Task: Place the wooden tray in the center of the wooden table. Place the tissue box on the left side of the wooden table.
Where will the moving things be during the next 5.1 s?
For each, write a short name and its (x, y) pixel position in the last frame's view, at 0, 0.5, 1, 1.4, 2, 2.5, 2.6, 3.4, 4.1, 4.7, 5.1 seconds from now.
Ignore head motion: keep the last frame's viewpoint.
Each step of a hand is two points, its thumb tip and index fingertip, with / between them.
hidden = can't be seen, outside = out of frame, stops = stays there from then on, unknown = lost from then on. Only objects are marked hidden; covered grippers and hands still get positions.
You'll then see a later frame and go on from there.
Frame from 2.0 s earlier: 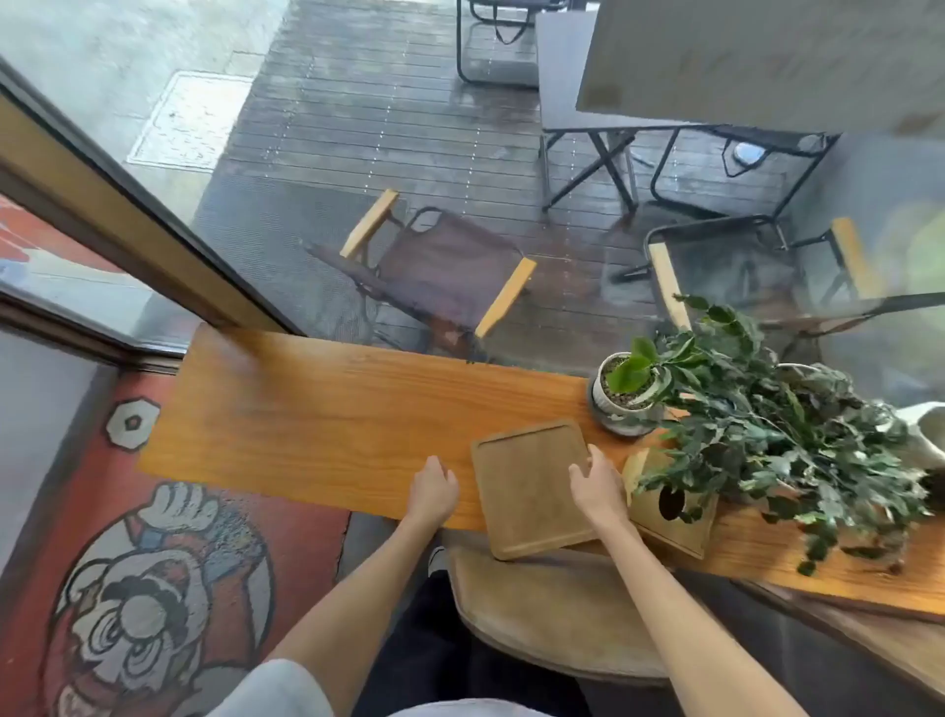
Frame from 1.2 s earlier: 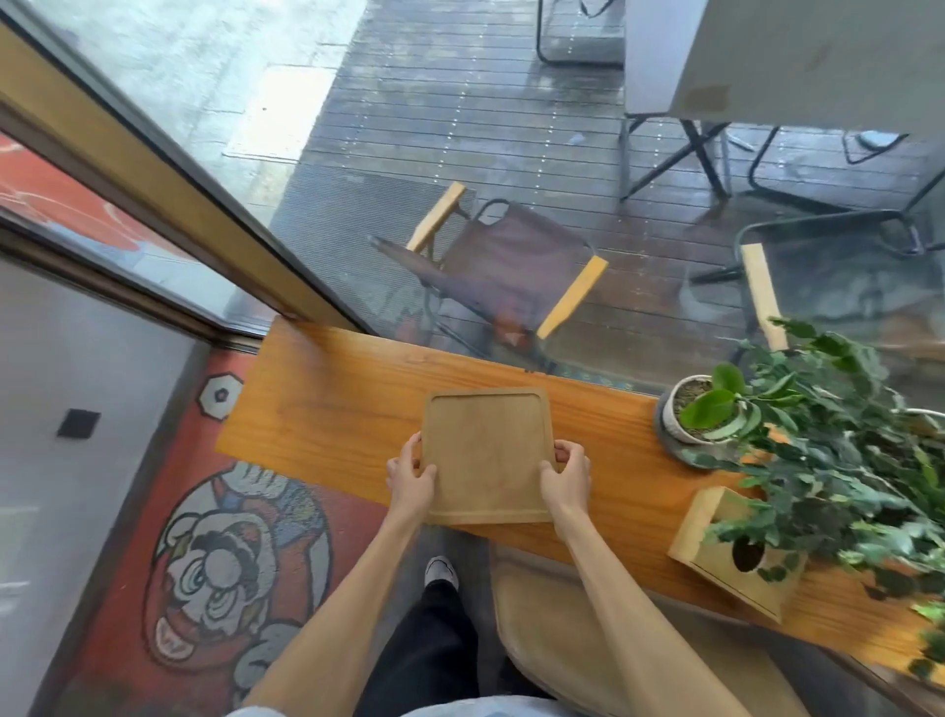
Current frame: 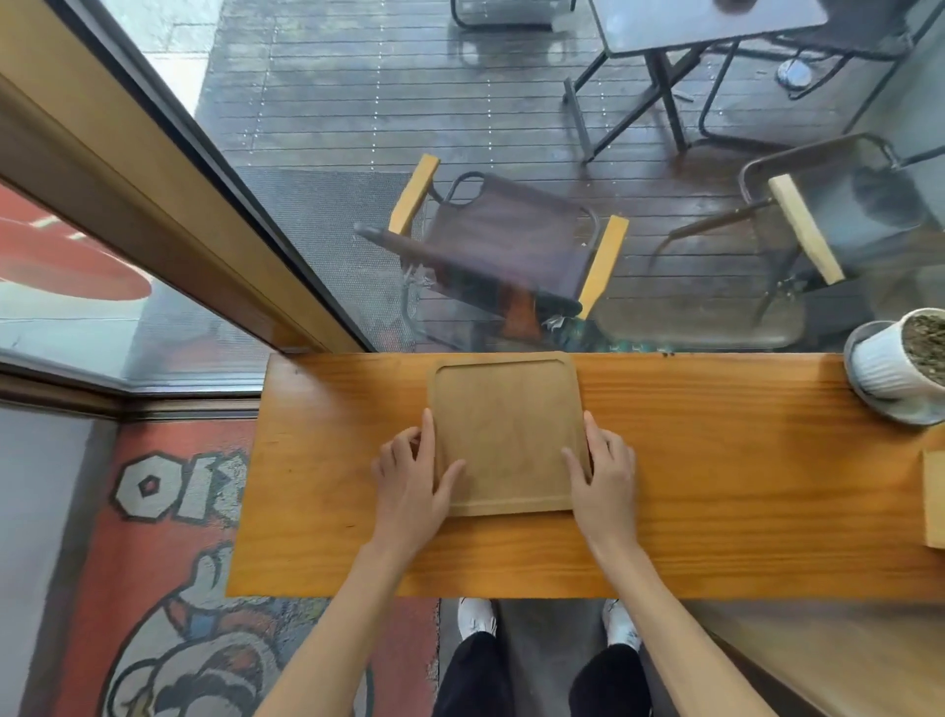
left hand: (460, 459)/(422, 412) (486, 518)/(460, 456) (482, 516)/(456, 450) (481, 515)/(455, 452) (477, 511)/(451, 447) (476, 510)/(453, 447) (477, 511)/(452, 447) (476, 510)/(453, 445) (480, 514)/(456, 446) (695, 541)/(701, 507) outside/(944, 504)
right hand: (564, 450)/(586, 414) (542, 508)/(571, 441) (541, 510)/(569, 446) (542, 512)/(570, 448) (540, 513)/(566, 449) (541, 513)/(569, 445) (541, 511)/(569, 445) (543, 510)/(570, 448) (543, 513)/(567, 452) (911, 534)/(869, 520) outside

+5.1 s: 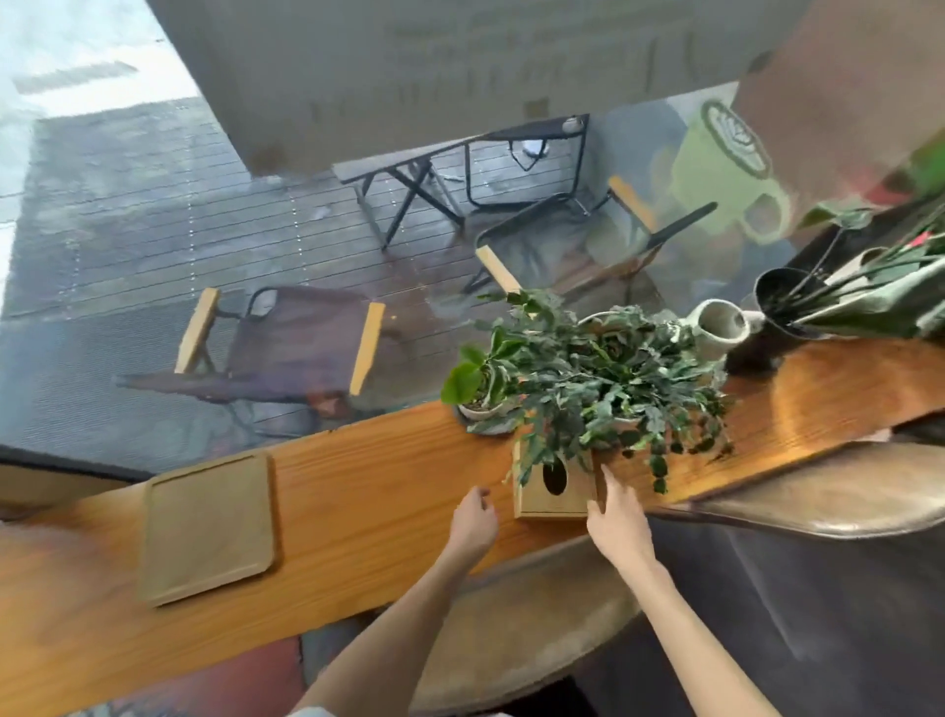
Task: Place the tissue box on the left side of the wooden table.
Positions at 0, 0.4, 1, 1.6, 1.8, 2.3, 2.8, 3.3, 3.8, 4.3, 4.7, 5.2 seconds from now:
wooden tissue box: (554, 480) (552, 487) (353, 541) outside outside outside (36, 665) (66, 663) (74, 659) stops
left hand: (487, 500)/(488, 491) (539, 469)/(513, 471) (305, 548)/(307, 539) outside outside outside outside outside outside outside outside outside
right hand: (592, 502)/(604, 468) (563, 475)/(594, 463) (359, 569)/(377, 527) outside outside outside outside/(6, 661) outside/(29, 652) outside/(27, 666) outside/(52, 671) outside/(50, 671) outside/(72, 671)

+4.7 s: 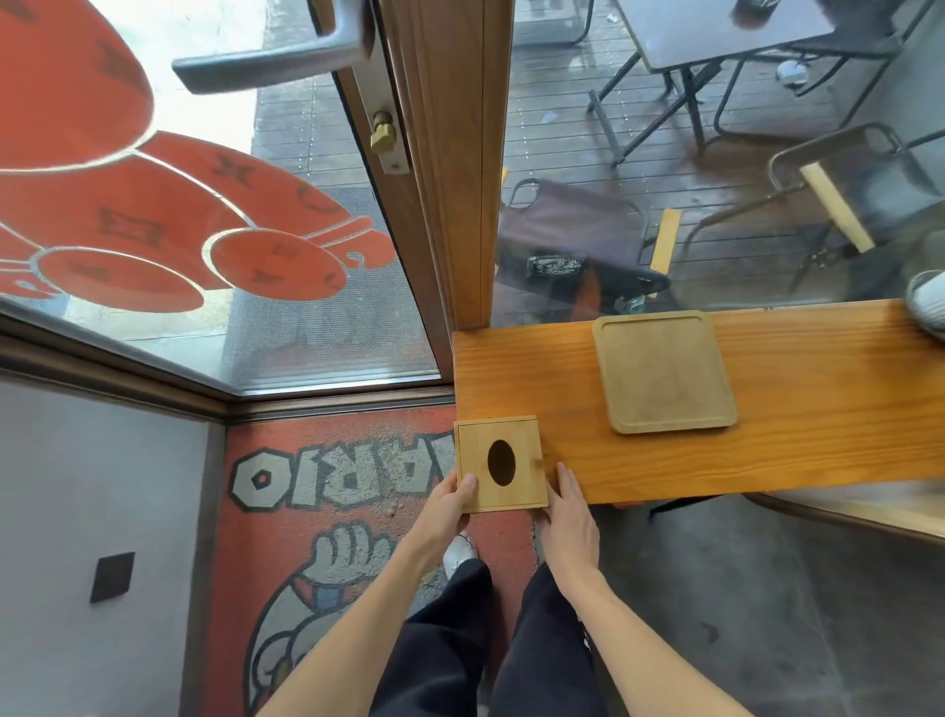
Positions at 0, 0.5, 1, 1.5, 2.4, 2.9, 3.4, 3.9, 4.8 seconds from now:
left hand: (474, 478)/(487, 477) (478, 475)/(450, 458) (482, 464)/(472, 440) (477, 459)/(450, 447) (476, 463)/(465, 451) (474, 465)/(466, 454) (477, 469)/(467, 459) (475, 468)/(468, 455) (471, 466)/(464, 450)
right hand: (546, 511)/(544, 465) (559, 508)/(579, 468) (539, 465)/(520, 470) (543, 460)/(525, 475) (525, 448)/(566, 449) (517, 453)/(532, 448) (519, 454)/(539, 449) (518, 457)/(531, 452) (517, 457)/(533, 455)

